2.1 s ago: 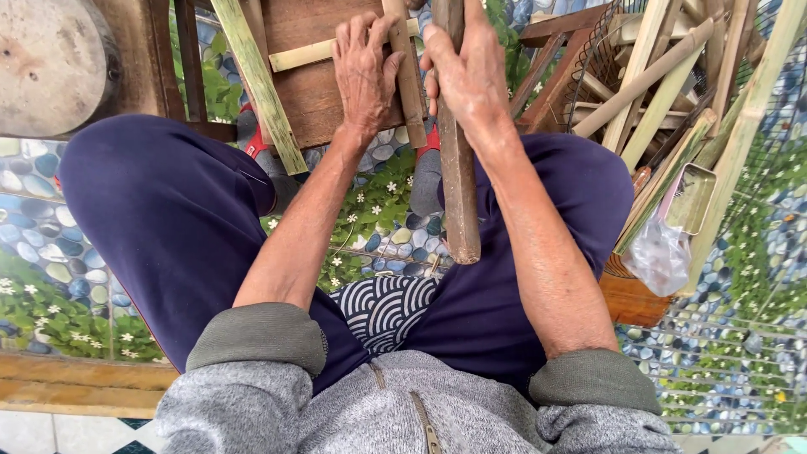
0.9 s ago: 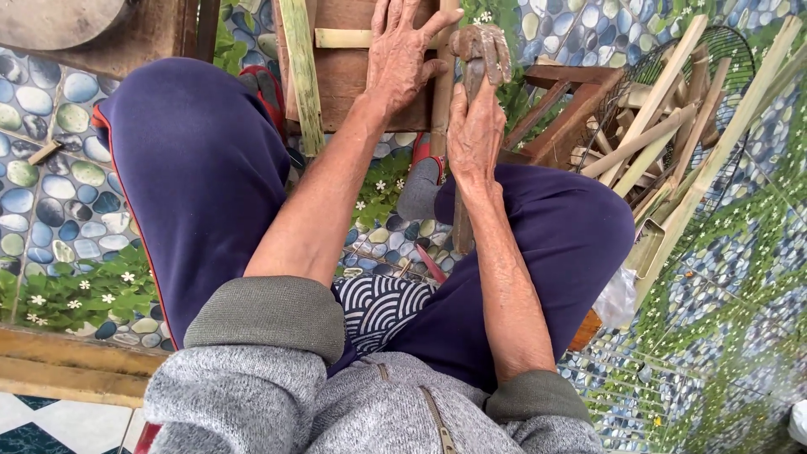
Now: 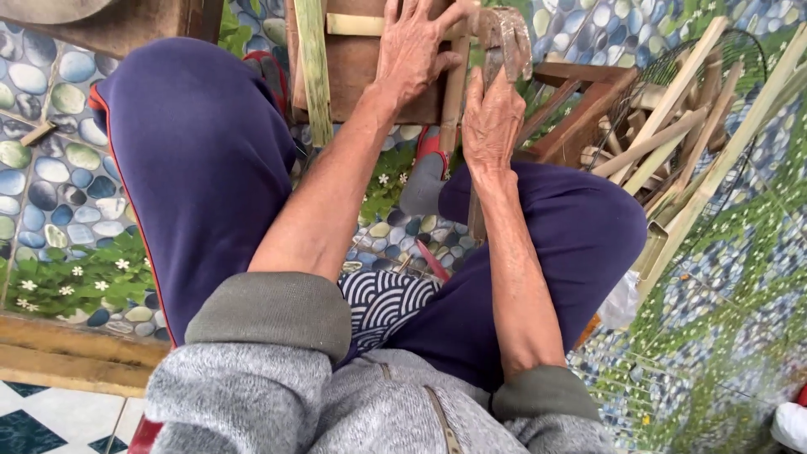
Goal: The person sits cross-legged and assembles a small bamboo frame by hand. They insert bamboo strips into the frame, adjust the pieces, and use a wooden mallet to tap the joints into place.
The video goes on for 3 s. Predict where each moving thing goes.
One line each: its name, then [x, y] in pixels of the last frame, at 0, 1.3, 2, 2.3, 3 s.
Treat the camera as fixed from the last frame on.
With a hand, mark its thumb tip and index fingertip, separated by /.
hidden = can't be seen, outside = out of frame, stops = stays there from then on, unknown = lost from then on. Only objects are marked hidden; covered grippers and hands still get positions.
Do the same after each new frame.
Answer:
claw hammer with wooden handle: [490, 107] [511, 103] [570, 118] [628, 105] [636, 106]
left hand: [461, 51]/[469, 2] [463, 53]/[467, 2] [457, 56]/outside [440, 60]/[469, 4] outside
right hand: [479, 71]/[504, 48] [500, 76]/[550, 58] [622, 7]/outside [730, 3]/[696, 3] [723, 16]/[701, 23]

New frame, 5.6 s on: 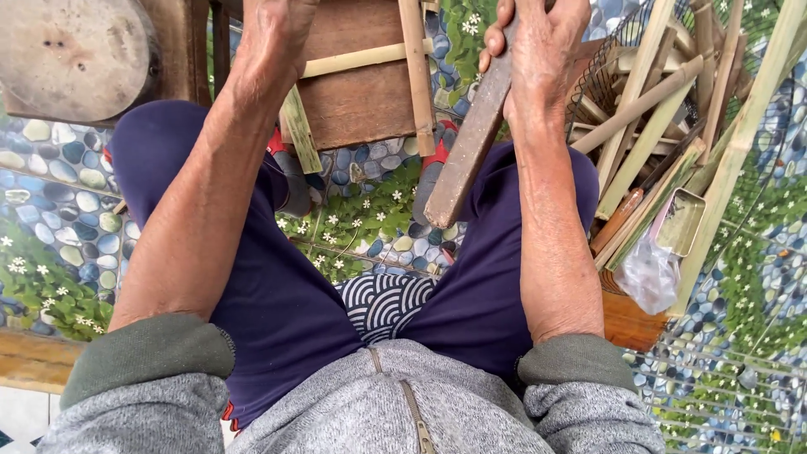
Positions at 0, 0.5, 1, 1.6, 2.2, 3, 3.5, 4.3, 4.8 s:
claw hammer with wooden handle: [498, 78] [499, 75] [510, 77] [506, 85] [490, 93] stops
right hand: outside outside outside outside [500, 9]/[500, 13] outside [511, 1]/[508, 3] outside [530, 1]/outside

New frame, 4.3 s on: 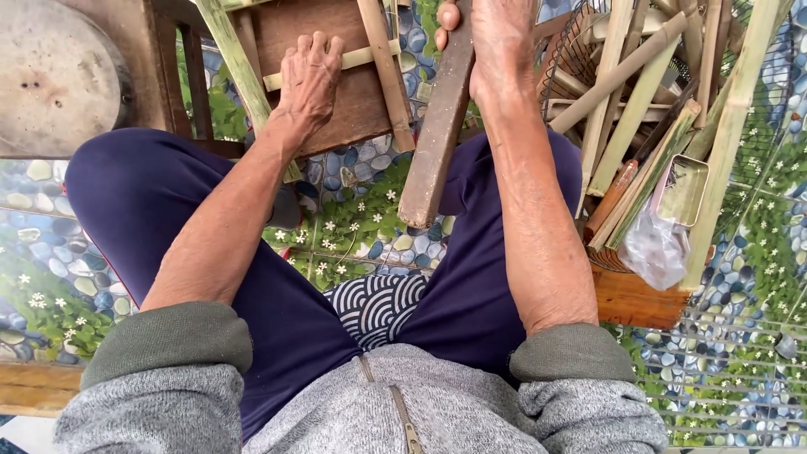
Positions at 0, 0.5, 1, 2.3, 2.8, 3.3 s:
claw hammer with wooden handle: [455, 69] [448, 74] [442, 74] [446, 72] [407, 27] [389, 11]
short pale bamboo strip: [333, 64] [331, 68] [339, 64] hidden [423, 82] [423, 82]
left hand: [308, 71]/[330, 55] [307, 78]/[329, 53] [305, 84]/[331, 60] [436, 71]/[440, 65] unknown

